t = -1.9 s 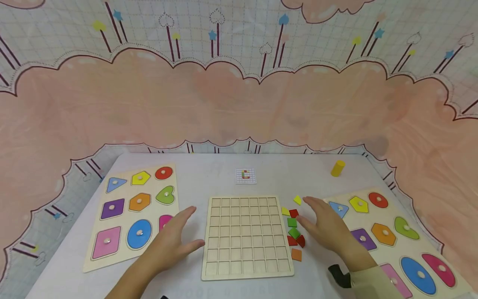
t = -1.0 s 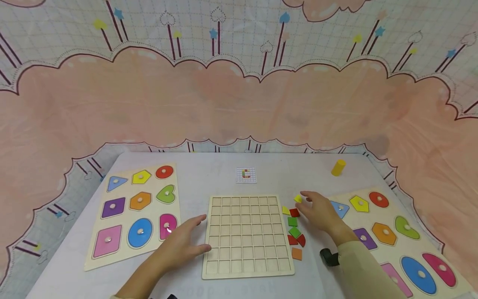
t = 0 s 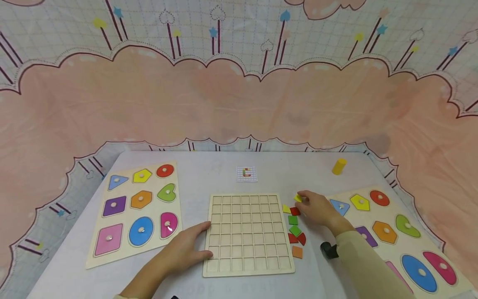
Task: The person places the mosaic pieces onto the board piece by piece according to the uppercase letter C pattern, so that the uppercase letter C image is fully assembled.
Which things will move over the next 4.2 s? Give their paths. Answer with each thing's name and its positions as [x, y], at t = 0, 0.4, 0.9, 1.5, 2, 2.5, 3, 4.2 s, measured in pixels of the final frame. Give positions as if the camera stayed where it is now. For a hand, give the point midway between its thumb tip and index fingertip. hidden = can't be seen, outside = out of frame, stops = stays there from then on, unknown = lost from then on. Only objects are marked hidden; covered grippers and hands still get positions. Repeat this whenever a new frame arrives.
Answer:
yellow mosaic piece: [298, 199] [296, 198] [295, 197] [294, 197] [294, 197] [293, 194] [289, 199] [268, 203]
right hand: [291, 198] [289, 198] [288, 196] [287, 196] [287, 196] [286, 193] [281, 197] [260, 201]

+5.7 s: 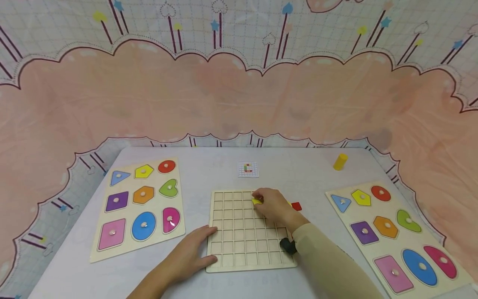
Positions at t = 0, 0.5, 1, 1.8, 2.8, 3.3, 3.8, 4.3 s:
right hand: [248, 200] [248, 202] [249, 201] [249, 199] [283, 197] [292, 202] [291, 205] [292, 206]

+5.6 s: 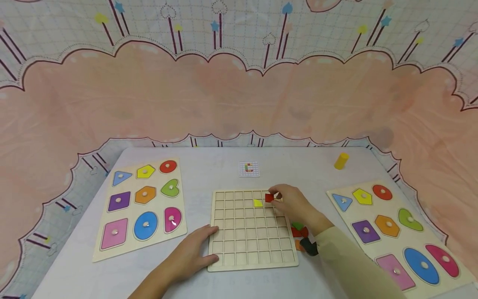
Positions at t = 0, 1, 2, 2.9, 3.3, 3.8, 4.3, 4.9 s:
red square mosaic piece: [269, 198] [251, 199] [249, 203] stops
right hand: [264, 197] [245, 199] [244, 203] [244, 202] [243, 201] [259, 195] [277, 198] [282, 202]

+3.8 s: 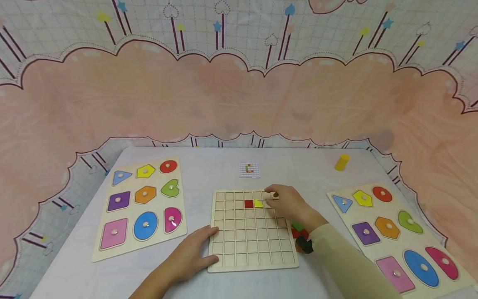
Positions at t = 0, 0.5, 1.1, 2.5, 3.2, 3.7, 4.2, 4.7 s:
yellow mosaic piece: [289, 204] [289, 204] [288, 204] [287, 202] [292, 206] [293, 205] [284, 202] [267, 202]
right hand: [260, 196] [278, 199] [282, 203] [280, 202] [284, 204] [286, 204] [277, 200] [260, 200]

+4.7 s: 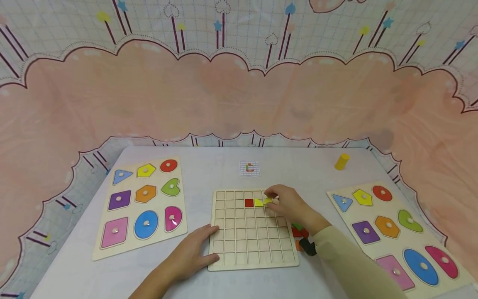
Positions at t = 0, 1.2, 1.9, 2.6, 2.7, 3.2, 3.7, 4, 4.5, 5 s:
yellow mosaic piece: [267, 201] [242, 201] stops
right hand: [260, 199] [235, 200] [234, 202] [235, 202] [235, 201] [235, 201] [235, 203] [235, 201] [247, 198] [271, 201]

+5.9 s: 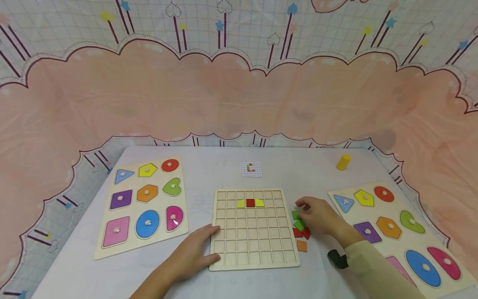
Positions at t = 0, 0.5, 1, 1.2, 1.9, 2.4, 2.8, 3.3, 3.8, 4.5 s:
green square mosaic piece: [296, 214] [296, 214] [296, 214] [296, 214] [296, 212] [294, 208] [287, 208] [275, 208] [262, 209] [247, 210]
right hand: [291, 209] [293, 212] [293, 212] [292, 212] [292, 212] [290, 208] [283, 207] [270, 207] [258, 208] [243, 209]

